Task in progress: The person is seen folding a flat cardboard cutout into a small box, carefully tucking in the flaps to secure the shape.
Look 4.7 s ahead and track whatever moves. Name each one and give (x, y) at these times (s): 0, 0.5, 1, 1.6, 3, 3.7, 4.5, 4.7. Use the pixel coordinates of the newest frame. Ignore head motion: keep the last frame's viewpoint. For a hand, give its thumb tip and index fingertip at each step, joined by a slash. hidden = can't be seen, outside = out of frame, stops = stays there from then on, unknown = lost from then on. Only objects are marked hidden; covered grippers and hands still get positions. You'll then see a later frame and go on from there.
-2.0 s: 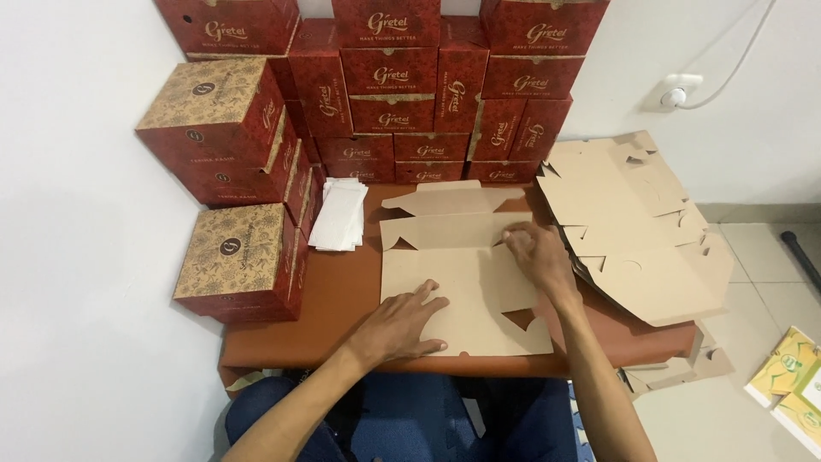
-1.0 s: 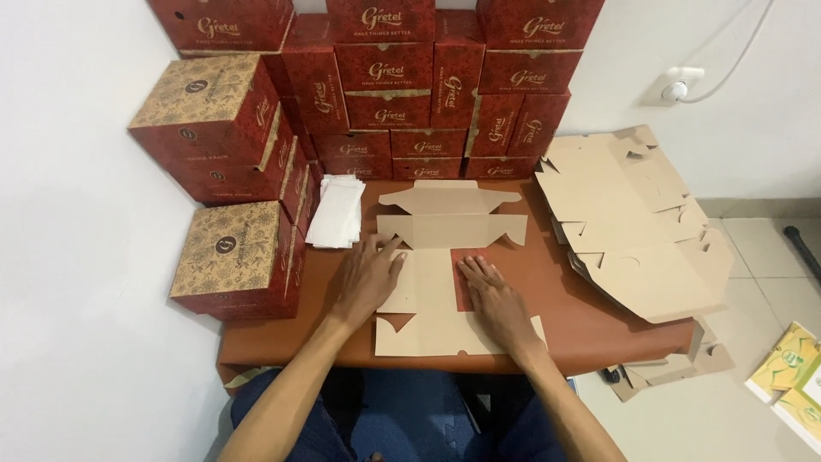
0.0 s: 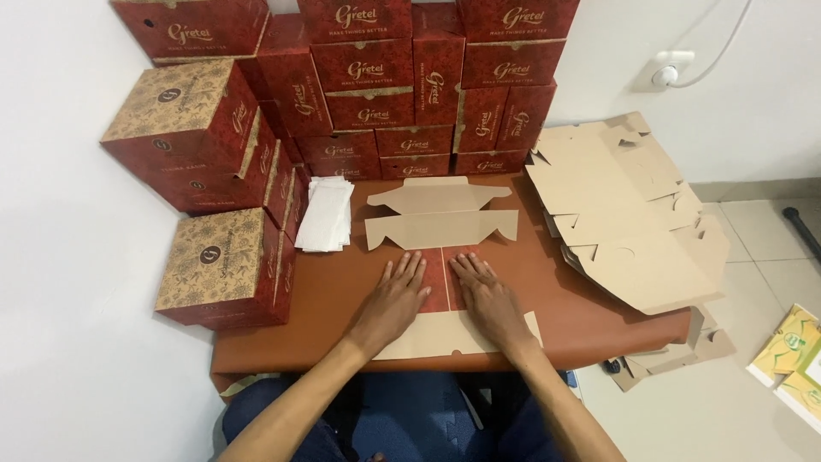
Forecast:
red and tan cardboard box, folded from a cutout: (443, 269) (443, 269) (449, 267) (413, 273) (472, 234) (459, 226) stops
left hand: (429, 288)/(425, 261) (424, 288)/(426, 261) (427, 312)/(418, 262) (362, 281)/(376, 260) (375, 297)/(400, 274) (411, 254)/(411, 252) (428, 252)/(433, 248) (433, 254)/(436, 249)
right hand: (463, 278)/(451, 260) (459, 280)/(452, 260) (481, 245)/(476, 227) (518, 219)/(506, 225) (520, 276)/(524, 252) (471, 257)/(464, 252) (469, 256)/(457, 259) (470, 254)/(455, 251)

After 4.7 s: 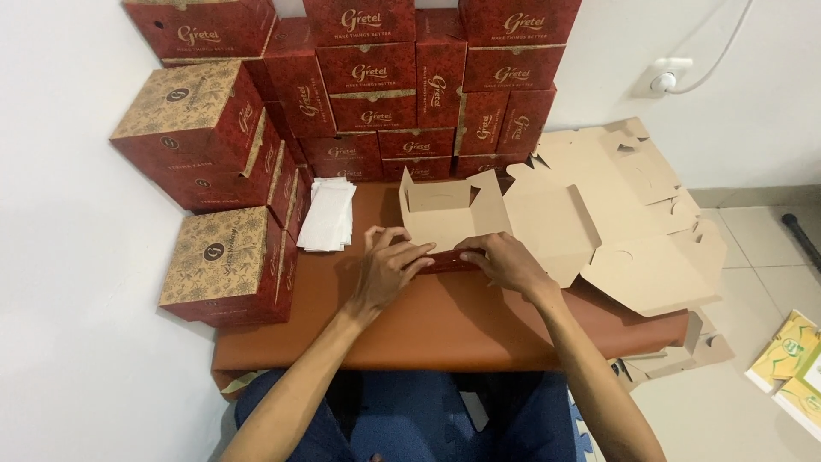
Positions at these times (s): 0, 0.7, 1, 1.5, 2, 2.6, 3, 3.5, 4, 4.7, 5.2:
red and tan cardboard box, folded from a cutout: (462, 230) (463, 229) (462, 226) (455, 224) (453, 225) (450, 225) (450, 233) (450, 268) (445, 264) (444, 251) (444, 249)
left hand: (432, 255)/(435, 251) (440, 258)/(438, 248) (436, 259)/(435, 246) (437, 261)/(438, 246) (437, 260)/(437, 247) (447, 271)/(443, 258) (417, 248)/(417, 240) (401, 271)/(414, 256) (422, 326)/(423, 306) (434, 314)/(440, 286) (431, 312)/(440, 286)
right hand: (469, 256)/(454, 253) (540, 285)/(517, 260) (494, 260)/(496, 253) (467, 251)/(468, 248) (460, 258)/(465, 252) (456, 266)/(456, 263) (462, 273)/(468, 269) (502, 261)/(493, 251) (495, 204)/(482, 196) (488, 275)/(492, 266) (483, 274)/(483, 266)

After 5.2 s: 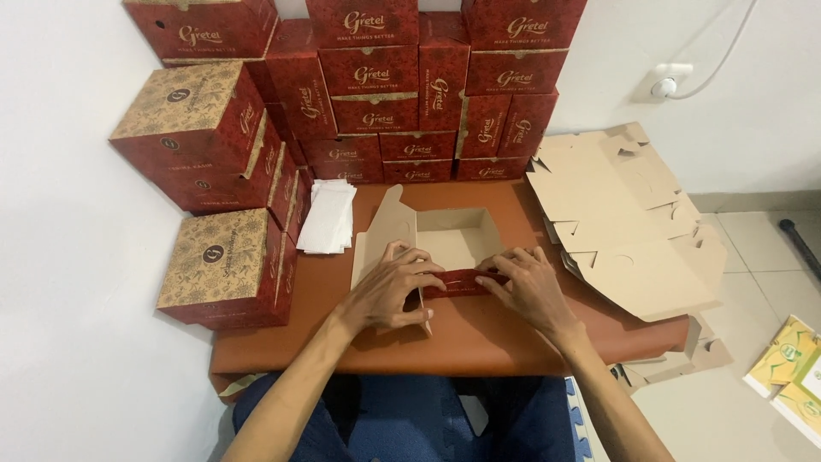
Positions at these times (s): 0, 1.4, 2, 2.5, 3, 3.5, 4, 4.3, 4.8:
left hand: (432, 316)/(441, 291) (429, 284)/(438, 264) (439, 287)/(437, 279) (440, 288)/(438, 278) (444, 295)/(444, 291) (400, 256)/(410, 258) (399, 246)/(416, 236) (347, 228)/(337, 218) (326, 215)/(320, 212)
right hand: (483, 278)/(484, 271) (477, 284)/(476, 270) (470, 286)/(471, 273) (466, 285)/(467, 278) (478, 251)/(478, 244) (499, 265)/(504, 262) (489, 267)/(488, 260) (488, 263)/(491, 257) (486, 250)/(494, 251)

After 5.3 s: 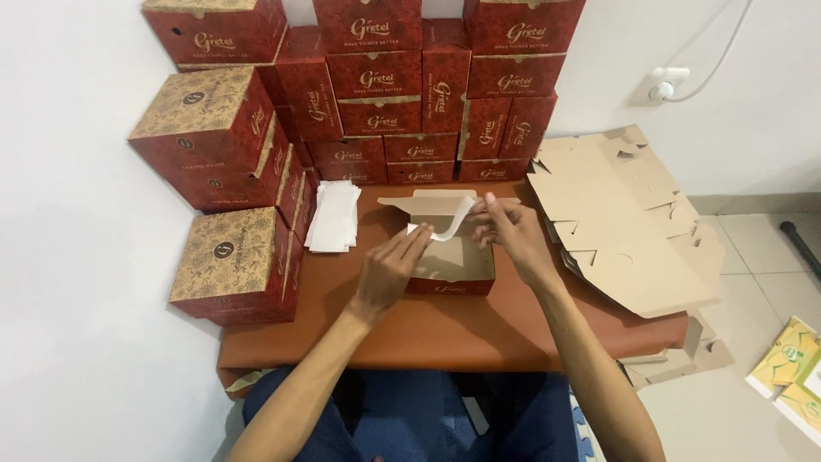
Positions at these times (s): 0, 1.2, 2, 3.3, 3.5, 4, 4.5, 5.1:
white tissue sheet: (443, 228) (445, 241) (446, 264) (446, 264) (446, 264) (446, 264) (446, 264) hidden
left hand: (425, 242)/(432, 231) (425, 246)/(431, 242) (402, 226)/(396, 200) (383, 217)/(378, 195) (383, 232)/(384, 219) (418, 244)/(420, 222) (411, 258)/(417, 228) (409, 290)/(422, 235)
right hand: (488, 196)/(472, 209) (472, 237)/(466, 215) (500, 227)/(513, 198) (499, 216)/(507, 195) (497, 237)/(501, 222) (497, 241)/(501, 202) (497, 259)/(496, 221) (502, 283)/(493, 239)

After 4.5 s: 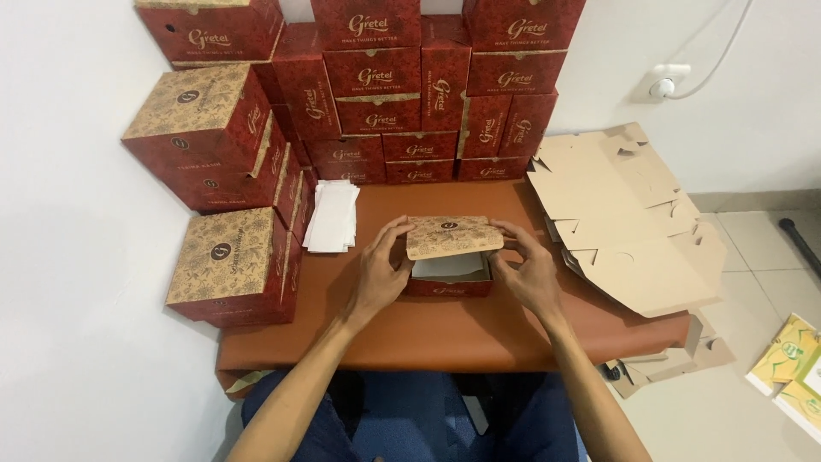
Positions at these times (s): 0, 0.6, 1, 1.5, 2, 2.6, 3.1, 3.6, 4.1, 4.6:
red and tan cardboard box, folded from a cutout: (452, 254) (451, 255) (447, 255) (447, 255) (448, 254) (442, 238) (296, 224) (206, 231) (193, 234) (198, 243)
left hand: (408, 258)/(414, 228) (405, 290)/(419, 235) (418, 277)/(429, 252) (419, 281)/(429, 256) (418, 274)/(429, 258) (414, 281)/(422, 240) (340, 272)/(332, 247) (254, 260)/(230, 241) (265, 243)/(238, 224) (398, 251)/(389, 243)
right hand: (494, 259)/(493, 221) (499, 282)/(489, 238) (479, 276)/(476, 248) (479, 283)/(474, 258) (479, 276)/(473, 261) (482, 267)/(477, 237) (369, 206)/(359, 189) (279, 197)/(272, 173) (270, 228)/(264, 210) (505, 196)/(504, 185)

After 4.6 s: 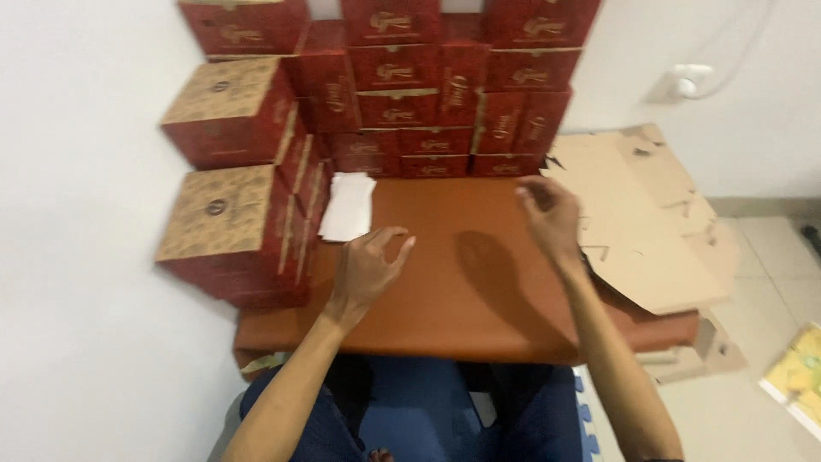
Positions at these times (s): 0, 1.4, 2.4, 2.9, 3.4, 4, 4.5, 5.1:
flat tan cardboard cutout: (635, 218) (660, 205) (709, 282) (593, 325) (491, 266) (479, 251) stops
left hand: (413, 242)/(406, 235) (440, 270)/(441, 258) (460, 272)/(462, 258) (474, 281)/(460, 239) (409, 205)/(413, 193) (391, 214)/(379, 186) (370, 237)/(350, 208) (396, 243)/(384, 223)
right hand: (520, 192)/(520, 182) (747, 210)/(765, 198) (802, 277)/(797, 213) (671, 347)/(667, 304) (541, 306)/(560, 277) (521, 295)/(523, 272) (521, 293)/(541, 258) (531, 306)/(551, 268)

